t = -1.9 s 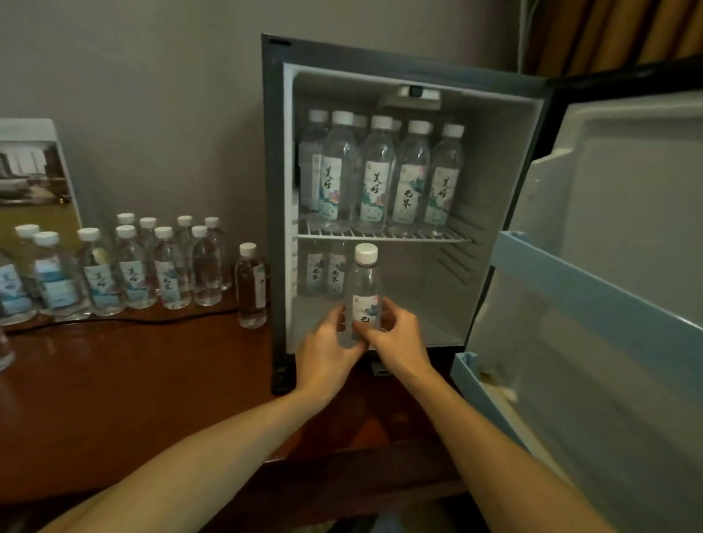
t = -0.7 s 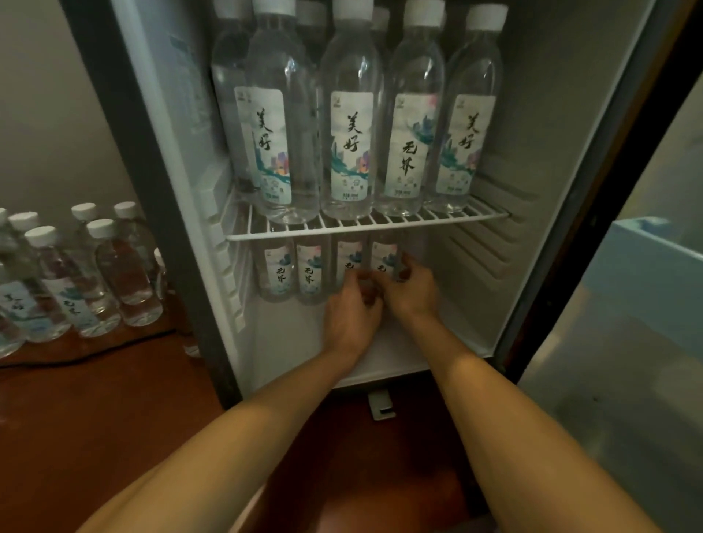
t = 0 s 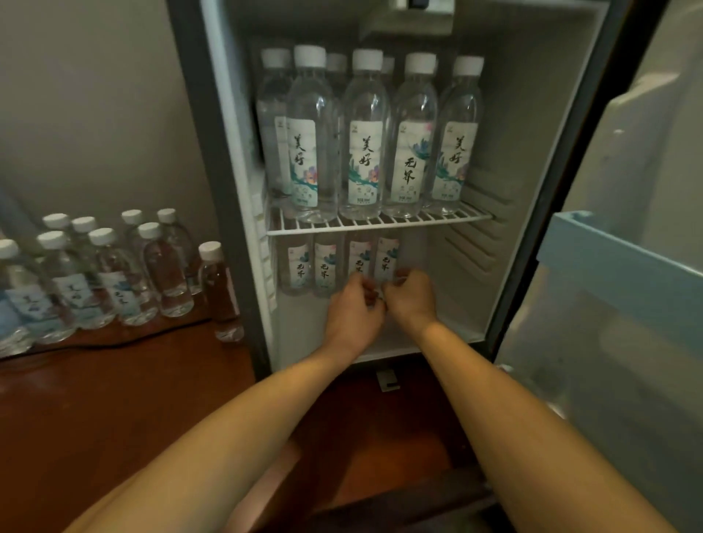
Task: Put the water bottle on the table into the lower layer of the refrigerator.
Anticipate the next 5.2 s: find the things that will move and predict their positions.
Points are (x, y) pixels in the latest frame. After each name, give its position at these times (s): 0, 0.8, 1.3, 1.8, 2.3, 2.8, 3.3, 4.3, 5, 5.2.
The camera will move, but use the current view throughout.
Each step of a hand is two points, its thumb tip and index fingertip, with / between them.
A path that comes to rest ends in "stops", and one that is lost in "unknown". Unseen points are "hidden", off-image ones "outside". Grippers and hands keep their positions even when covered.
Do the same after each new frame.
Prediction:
clear water bottle with white cap: (221, 295) (221, 295) (211, 285) (215, 276) (171, 323) (167, 368) (362, 336) (423, 267) (418, 256) (418, 253)
left hand: (379, 300)/(375, 288) (182, 358)/(177, 346) (191, 337)/(176, 310) (208, 325)/(204, 297) (166, 364)/(175, 326) (192, 407)/(159, 379) (375, 370)/(344, 340) (417, 293)/(408, 272) (406, 287)/(408, 274) (404, 292)/(405, 280)
right hand: (389, 286)/(394, 276) (153, 315)/(166, 298) (176, 307)/(236, 267) (197, 290)/(232, 255) (144, 344)/(185, 286) (105, 383)/(167, 296) (332, 323)/(385, 293) (412, 271)/(428, 252) (417, 259)/(423, 258) (417, 260)/(423, 261)

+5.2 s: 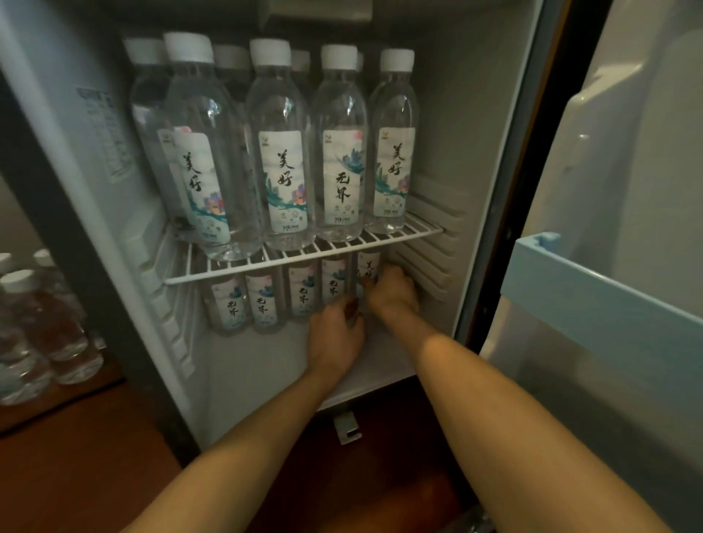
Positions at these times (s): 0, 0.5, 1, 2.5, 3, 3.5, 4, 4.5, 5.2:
clear water bottle with white cap: outside outside outside outside outside (125, 499) (290, 377) (245, 329) (220, 315)
left hand: (358, 317)/(358, 303) (316, 344)/(316, 331) outside outside outside outside/(108, 529) (310, 427)/(277, 377) (266, 373)/(225, 333) (253, 387)/(212, 340)
right hand: (369, 279)/(376, 278) (334, 322)/(334, 310) outside outside outside outside/(133, 469) (274, 417)/(284, 367) (239, 360)/(247, 321) (216, 337)/(238, 314)

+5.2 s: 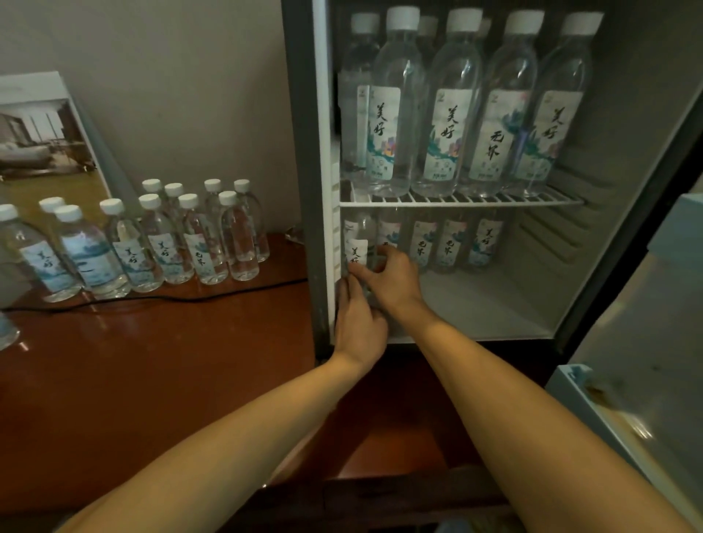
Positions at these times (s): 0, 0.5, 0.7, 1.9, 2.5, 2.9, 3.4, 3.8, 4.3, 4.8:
clear water bottle with white cap: (4, 327) (4, 327) (4, 327) outside outside (103, 316) (304, 321) (410, 295) (407, 258) (397, 250)
left hand: (372, 310)/(346, 267) (345, 326)/(350, 324) (269, 349)/(267, 361) outside outside (108, 349)/(92, 331) (318, 363)/(285, 319) (423, 326)/(399, 283) (414, 281)/(390, 258) (391, 278)/(389, 271)
right hand: (351, 263)/(368, 251) (352, 283)/(356, 286) (269, 311)/(277, 326) outside/(7, 297) outside/(6, 312) (102, 360)/(108, 312) (303, 370)/(312, 312) (399, 332)/(407, 293) (399, 287)/(410, 256) (387, 275)/(401, 251)

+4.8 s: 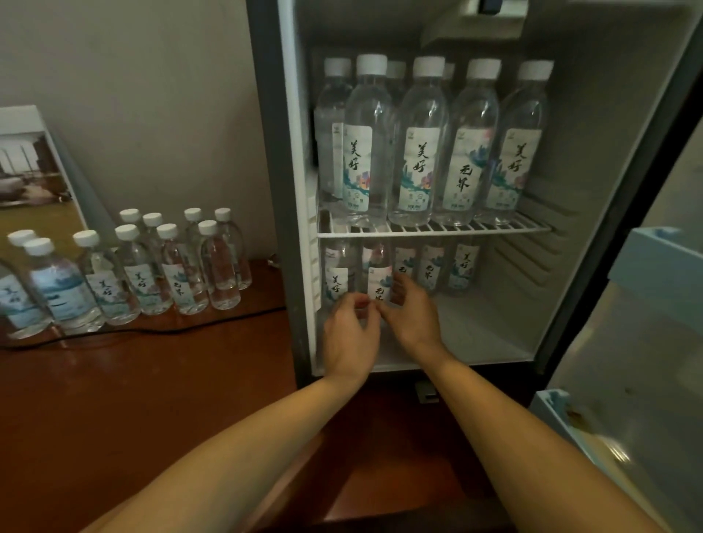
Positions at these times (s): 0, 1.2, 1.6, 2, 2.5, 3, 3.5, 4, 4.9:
clear water bottle with white cap: (219, 266) (219, 266) (218, 264) (214, 268) (168, 329) (327, 360) (418, 309) (421, 278) (414, 276)
left hand: (372, 305)/(370, 298) (126, 337)/(114, 327) (183, 304)/(177, 293) (178, 306)/(172, 297) (182, 353)/(150, 339) (343, 404)/(308, 371) (427, 335)/(403, 314) (408, 302)/(401, 287) (340, 330)/(346, 342)
right hand: (369, 302)/(382, 278) (194, 313)/(223, 288) (200, 285)/(232, 265) (198, 289)/(229, 272) (174, 359)/(191, 338) (315, 397)/(344, 368) (416, 340)/(426, 312) (403, 298)/(422, 283) (364, 339)/(375, 327)

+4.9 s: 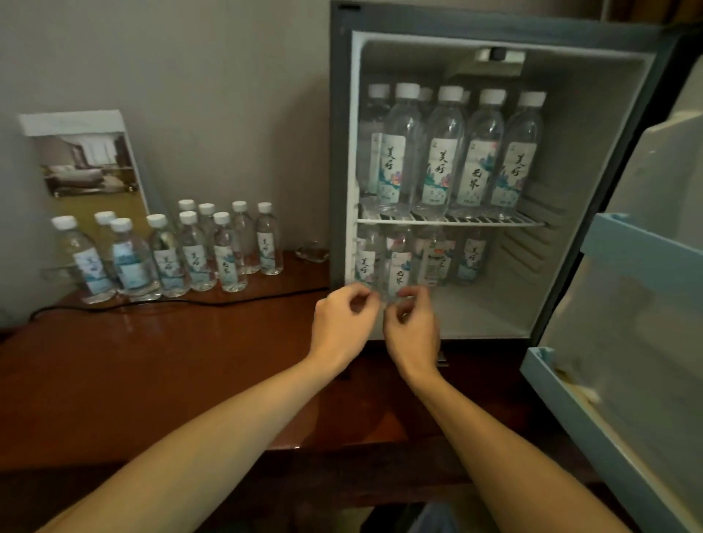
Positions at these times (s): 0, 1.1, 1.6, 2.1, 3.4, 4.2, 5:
clear water bottle with white cap: (228, 254) (228, 250) (232, 254) (241, 266) (464, 276) (455, 265) (455, 264)
left hand: (373, 295)/(377, 305) (212, 260)/(209, 264) (225, 266)/(220, 266) (246, 282)/(238, 270) (465, 290)/(460, 273) (441, 282)/(449, 287) (272, 281)/(280, 287)
right hand: (391, 305)/(400, 295) (220, 272)/(242, 258) (227, 270)/(232, 262) (238, 291)/(250, 265) (461, 294)/(465, 285) (443, 282)/(453, 273) (285, 267)/(286, 271)

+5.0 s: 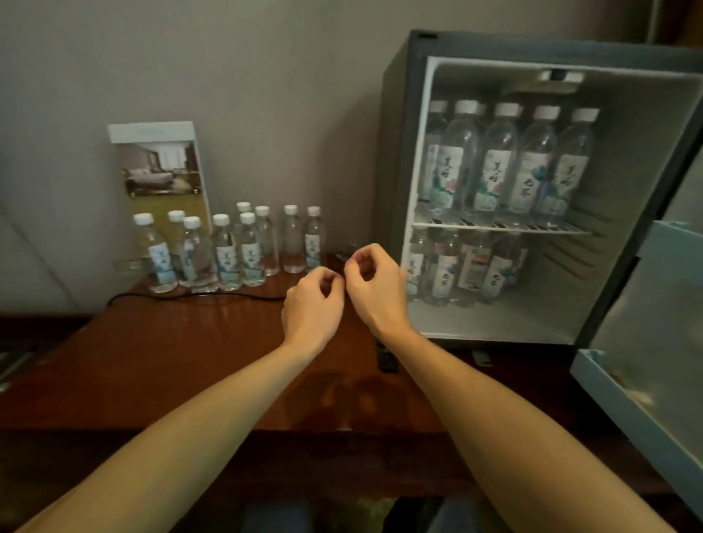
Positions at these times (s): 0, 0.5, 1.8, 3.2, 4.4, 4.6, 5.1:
clear water bottle with white cap: (314, 240) (314, 240) (321, 251) (521, 288) (525, 271) stops
left hand: (338, 275)/(344, 281) (233, 293)/(231, 288) (317, 265)/(308, 251) (524, 305)/(515, 287) (507, 284)/(512, 282) (488, 280)/(490, 276) (331, 269)/(328, 264)
right hand: (352, 262)/(352, 266) (269, 281)/(280, 267) (314, 270)/(326, 254) (517, 309)/(535, 296) (508, 287)/(516, 292) (497, 286)/(515, 282) (349, 278)/(345, 277)

